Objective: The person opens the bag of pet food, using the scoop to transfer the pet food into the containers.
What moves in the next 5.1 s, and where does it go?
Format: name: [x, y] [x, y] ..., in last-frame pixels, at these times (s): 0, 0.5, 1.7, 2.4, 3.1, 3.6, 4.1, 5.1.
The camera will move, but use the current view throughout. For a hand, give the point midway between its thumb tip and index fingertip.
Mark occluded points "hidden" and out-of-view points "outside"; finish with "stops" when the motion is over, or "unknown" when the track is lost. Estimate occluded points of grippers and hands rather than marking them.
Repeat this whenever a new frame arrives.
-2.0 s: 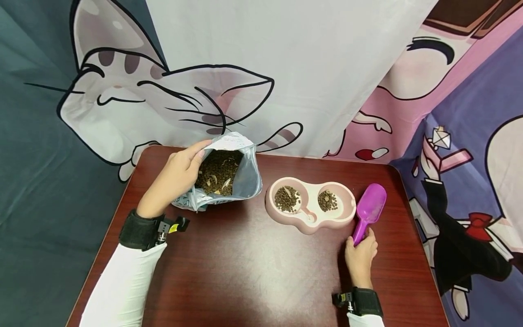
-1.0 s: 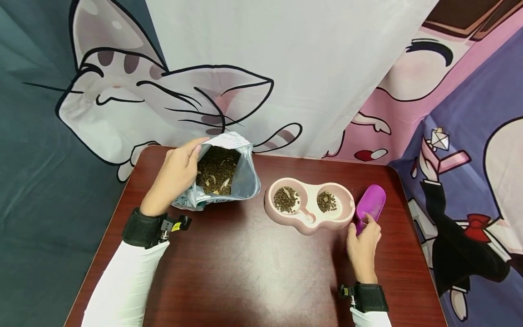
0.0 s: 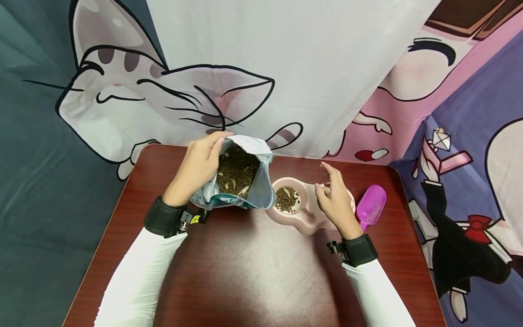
teal pet food bag: [236, 174] [245, 178] [242, 170] [252, 171] [255, 185] [254, 180] stops
pink double pet bowl: [310, 204] [310, 204] [310, 204] [310, 208] [319, 225] stops
left hand: [223, 136] [234, 139] [206, 165] [212, 156] [208, 166] [209, 160] [204, 162] [200, 154]
right hand: [313, 173] [275, 163] [268, 138] [286, 145] [299, 165] [291, 159] [290, 154] [295, 148]

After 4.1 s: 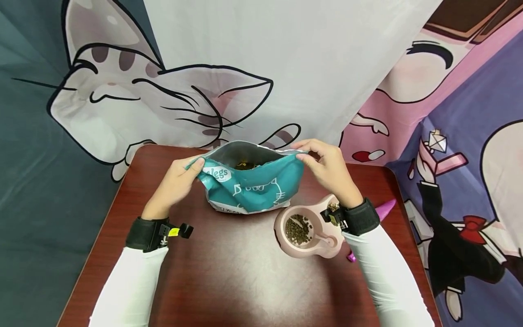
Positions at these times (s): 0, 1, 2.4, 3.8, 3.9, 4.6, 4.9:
right hand: [289, 155] [294, 150] [275, 161] [265, 160] [265, 160] [260, 161] [260, 161]

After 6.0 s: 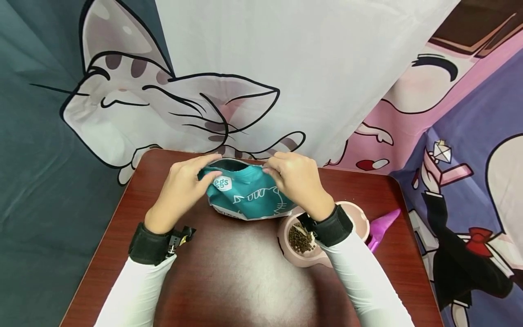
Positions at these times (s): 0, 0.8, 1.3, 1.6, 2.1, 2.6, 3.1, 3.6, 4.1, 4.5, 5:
left hand: [215, 164] [211, 165] [219, 166] [238, 170] [245, 167] [249, 169] [250, 171] [245, 169] [243, 169] [239, 171] [235, 170]
right hand: [258, 169] [253, 167] [254, 167] [254, 167] [253, 166] [254, 167] [253, 169] [252, 167] [247, 167] stops

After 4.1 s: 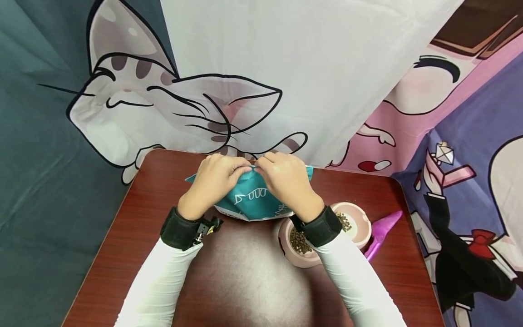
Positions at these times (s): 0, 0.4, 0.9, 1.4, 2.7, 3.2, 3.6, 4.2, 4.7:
left hand: [245, 169] [241, 170] [237, 170] [229, 171] [214, 170] [215, 169] [223, 170] [223, 171] [228, 172]
right hand: [249, 166] [249, 167] [247, 167] [243, 166] [230, 166] [234, 166] [232, 168] [262, 174] [272, 174]

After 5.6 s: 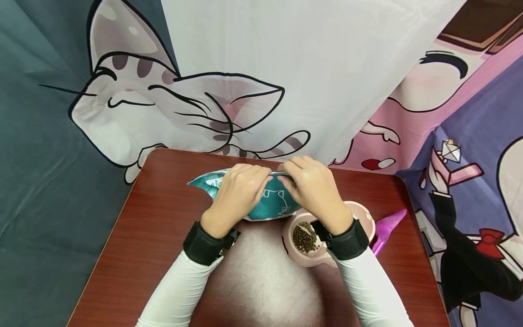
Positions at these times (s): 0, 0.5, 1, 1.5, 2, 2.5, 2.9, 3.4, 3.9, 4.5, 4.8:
left hand: [264, 176] [261, 179] [264, 175] [258, 175] [257, 175] [256, 177] [255, 178] [246, 178] [248, 178] [242, 177] [242, 177]
right hand: [273, 174] [274, 174] [269, 172] [269, 172] [264, 172] [265, 173] [263, 174] [262, 174] [255, 173] stops

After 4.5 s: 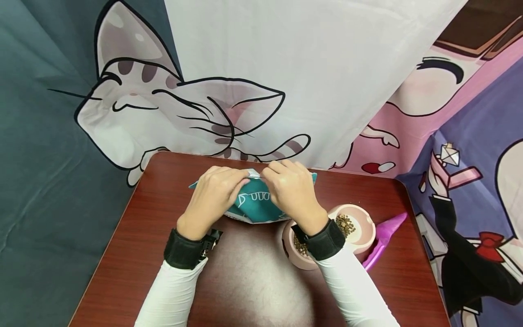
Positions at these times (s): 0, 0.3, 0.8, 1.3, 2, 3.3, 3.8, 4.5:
left hand: [243, 179] [243, 179] [241, 177] [234, 177] [230, 177] [219, 175] stops
right hand: [256, 175] [255, 174] [252, 174] [249, 174] [243, 174] [229, 171] [232, 171] [240, 177]

